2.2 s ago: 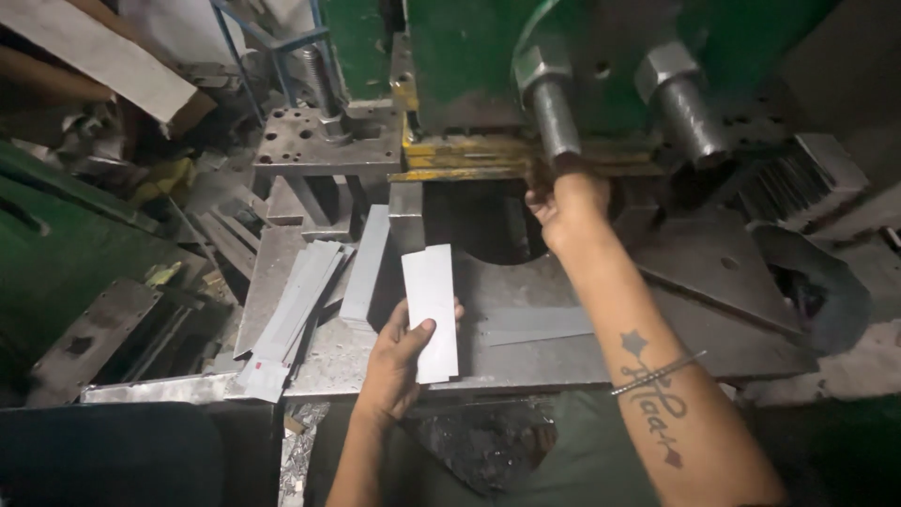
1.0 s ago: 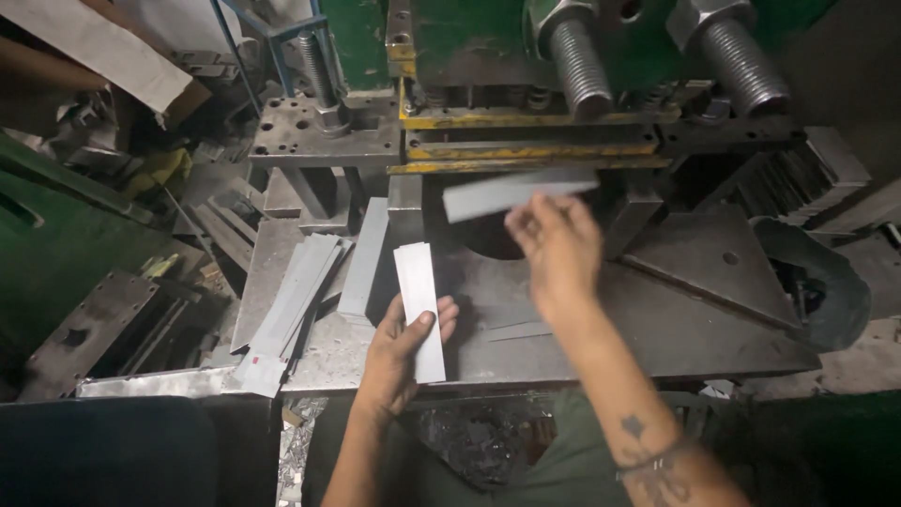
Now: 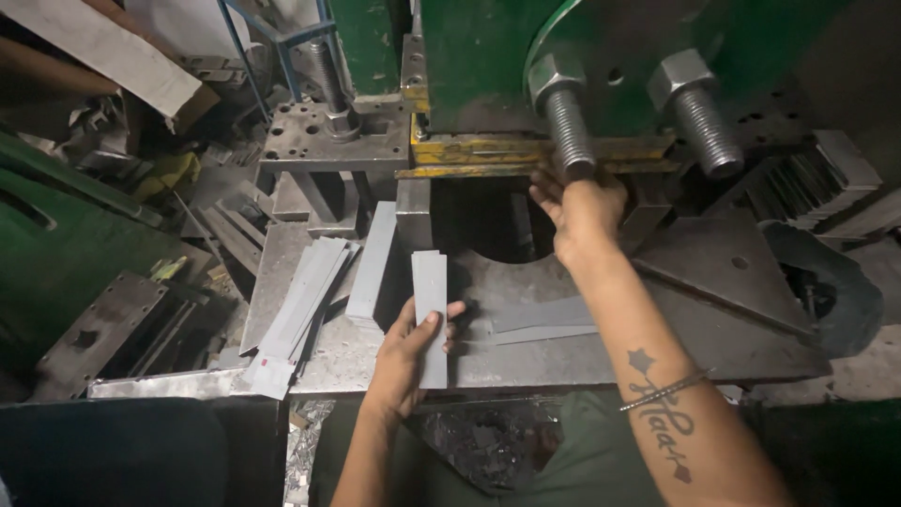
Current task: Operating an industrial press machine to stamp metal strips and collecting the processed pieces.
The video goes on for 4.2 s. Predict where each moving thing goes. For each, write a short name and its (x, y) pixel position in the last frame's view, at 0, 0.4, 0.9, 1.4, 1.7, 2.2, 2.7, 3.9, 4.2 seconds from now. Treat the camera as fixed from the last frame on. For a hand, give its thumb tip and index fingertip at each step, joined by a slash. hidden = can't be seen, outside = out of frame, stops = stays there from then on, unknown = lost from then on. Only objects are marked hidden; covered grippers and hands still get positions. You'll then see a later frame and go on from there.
grey metal strip: (544, 175) (560, 201) (542, 306) (542, 306) (542, 306) (542, 306) (542, 306) hidden hidden
grey metal strip: hidden hidden hidden (520, 217) (529, 154) (535, 151) hidden (550, 302) (550, 302)
grey metal strip: hidden hidden hidden hidden hidden hidden hidden (457, 316) (512, 246)
left hand: (437, 314)/(436, 288) (423, 312)/(436, 291) (443, 322)/(451, 304) (441, 315)/(442, 296) (440, 316)/(441, 296) (443, 315)/(445, 299) (430, 300)/(442, 285) (457, 318)/(441, 306) (443, 307)/(442, 293)
right hand: (573, 157)/(583, 162) (571, 208)/(575, 213) (528, 326)/(524, 329) (529, 217)/(536, 225) (552, 168)/(545, 164) (548, 155)/(556, 164) (546, 156)/(558, 165) (468, 314)/(473, 313) (526, 245)/(522, 245)

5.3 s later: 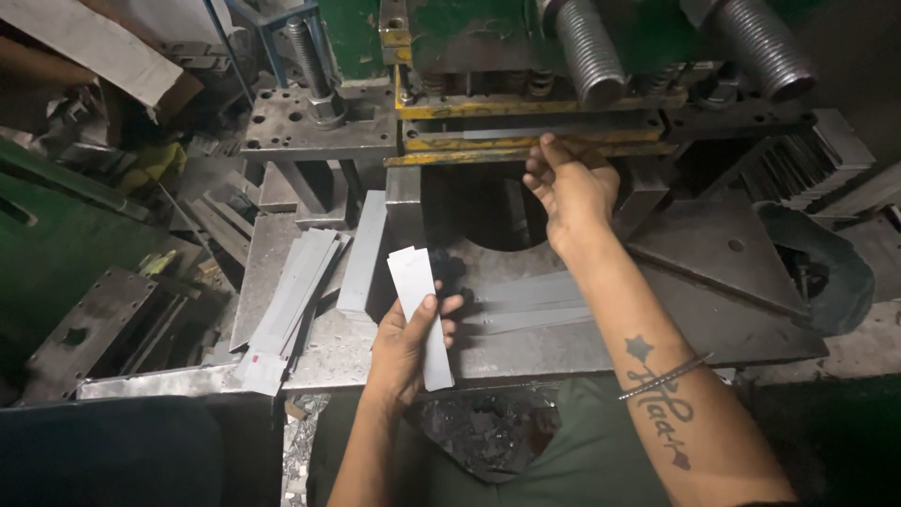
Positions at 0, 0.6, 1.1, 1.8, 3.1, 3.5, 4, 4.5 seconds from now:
grey metal strip: (521, 135) (519, 145) (535, 295) (535, 295) (535, 295) hidden hidden hidden
grey metal strip: hidden hidden hidden (535, 152) (544, 148) (536, 297) stops
grey metal strip: hidden hidden hidden hidden hidden hidden (458, 289) (516, 144)
right hand: (548, 134)/(557, 145) (557, 152)/(566, 147) (555, 301)/(555, 312) (552, 158)/(563, 162) (557, 156)/(571, 163) (560, 304)/(561, 312) (465, 285)/(465, 285) (529, 152)/(530, 154)

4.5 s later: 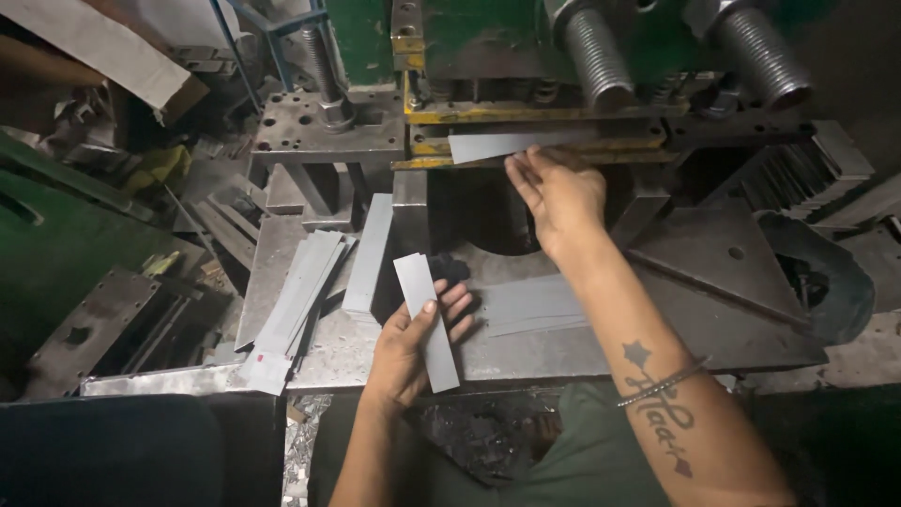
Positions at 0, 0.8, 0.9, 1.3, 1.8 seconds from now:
grey metal strip: (521, 144) (523, 138) (523, 136) (532, 144) (543, 154)
right hand: (533, 151)/(534, 154) (546, 138)/(549, 150) (551, 138)/(556, 150) (552, 140)/(562, 150) (561, 170)/(564, 166)

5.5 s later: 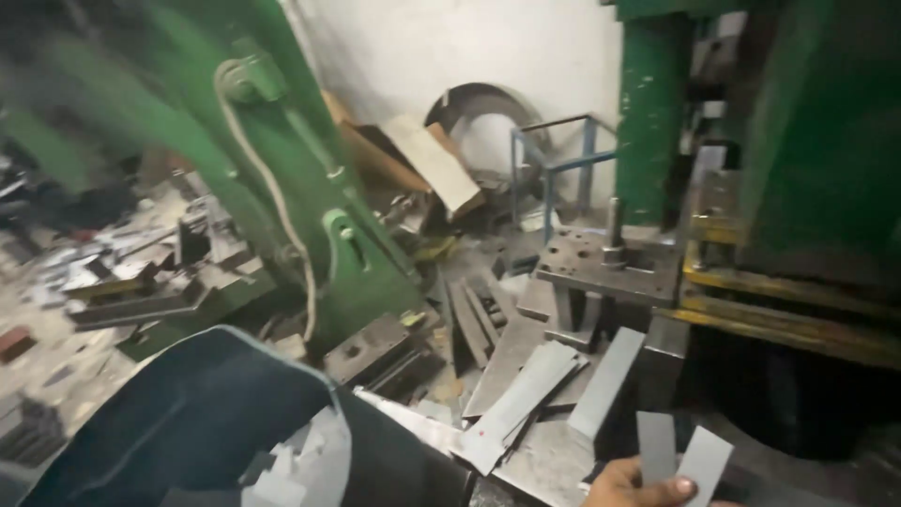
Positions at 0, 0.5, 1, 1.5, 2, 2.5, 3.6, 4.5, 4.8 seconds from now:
bunch of grey metal strips: (657, 458) (654, 479) (650, 499) (658, 487) (655, 477) (652, 476) (669, 486) stops
grey metal strip: hidden hidden outside (864, 357) (864, 345) hidden outside stops
left hand: (681, 488)/(689, 473) outside/(221, 503) (659, 477)/(679, 465) (666, 462)/(686, 454) (662, 451)/(681, 443) (659, 447)/(681, 441) (664, 458)/(675, 463) (655, 447)/(657, 461) (654, 446)/(655, 458)

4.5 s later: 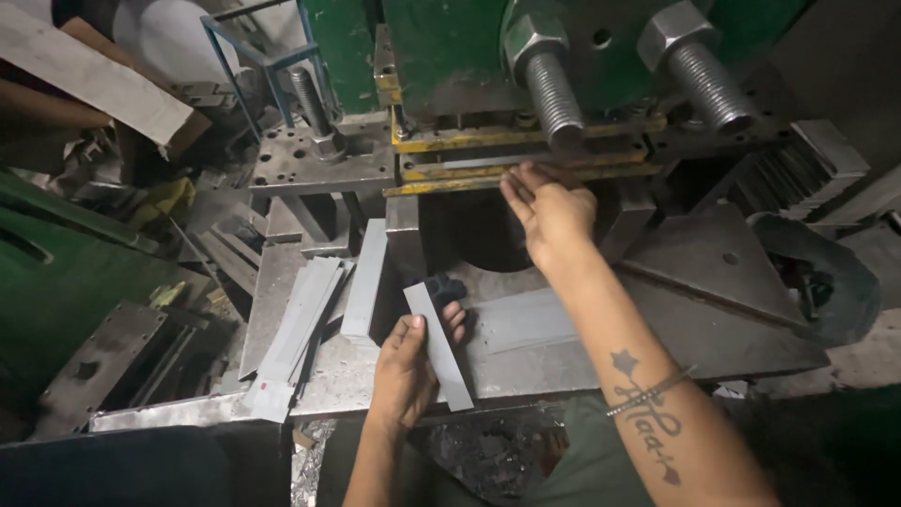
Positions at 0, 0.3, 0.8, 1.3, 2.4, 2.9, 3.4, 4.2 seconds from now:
grey metal strip: (504, 162) (507, 160) (516, 174) (526, 190) (527, 317) stops
grey metal strip: hidden hidden hidden hidden (516, 219) (506, 163) (516, 160) (540, 219)
left hand: (417, 319)/(424, 328) (416, 319)/(422, 326) (414, 320)/(420, 330) (412, 321)/(421, 324) (401, 317)/(432, 310) (400, 317)/(432, 310) (399, 316)/(432, 308) (393, 313)/(427, 308)
right hand: (529, 172)/(532, 172) (540, 172)/(542, 169) (543, 180)/(553, 168) (550, 200)/(544, 195) (529, 227)/(535, 231) (521, 172)/(522, 171) (538, 170)/(538, 167) (555, 235)/(553, 230)

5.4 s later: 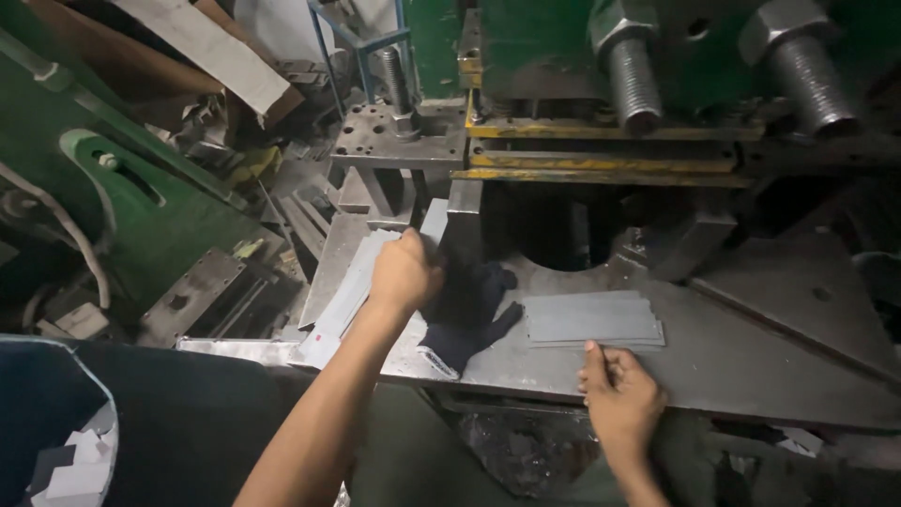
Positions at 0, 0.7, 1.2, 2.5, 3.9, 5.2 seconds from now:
bunch of grey metal strips: (427, 242) (406, 233) (479, 323) (494, 326) (493, 326) (484, 328)
grey metal strip: hidden hidden hidden (601, 160) (603, 321) (603, 321)
left hand: (434, 265)/(413, 251) (412, 255)/(398, 248) (475, 324)/(482, 308) (504, 339)/(500, 316) stops
right hand: (592, 351)/(590, 364) (584, 345)/(582, 361) (575, 335)/(566, 339) (617, 171)/(613, 171) (616, 342)/(613, 343) (624, 176)/(624, 175)

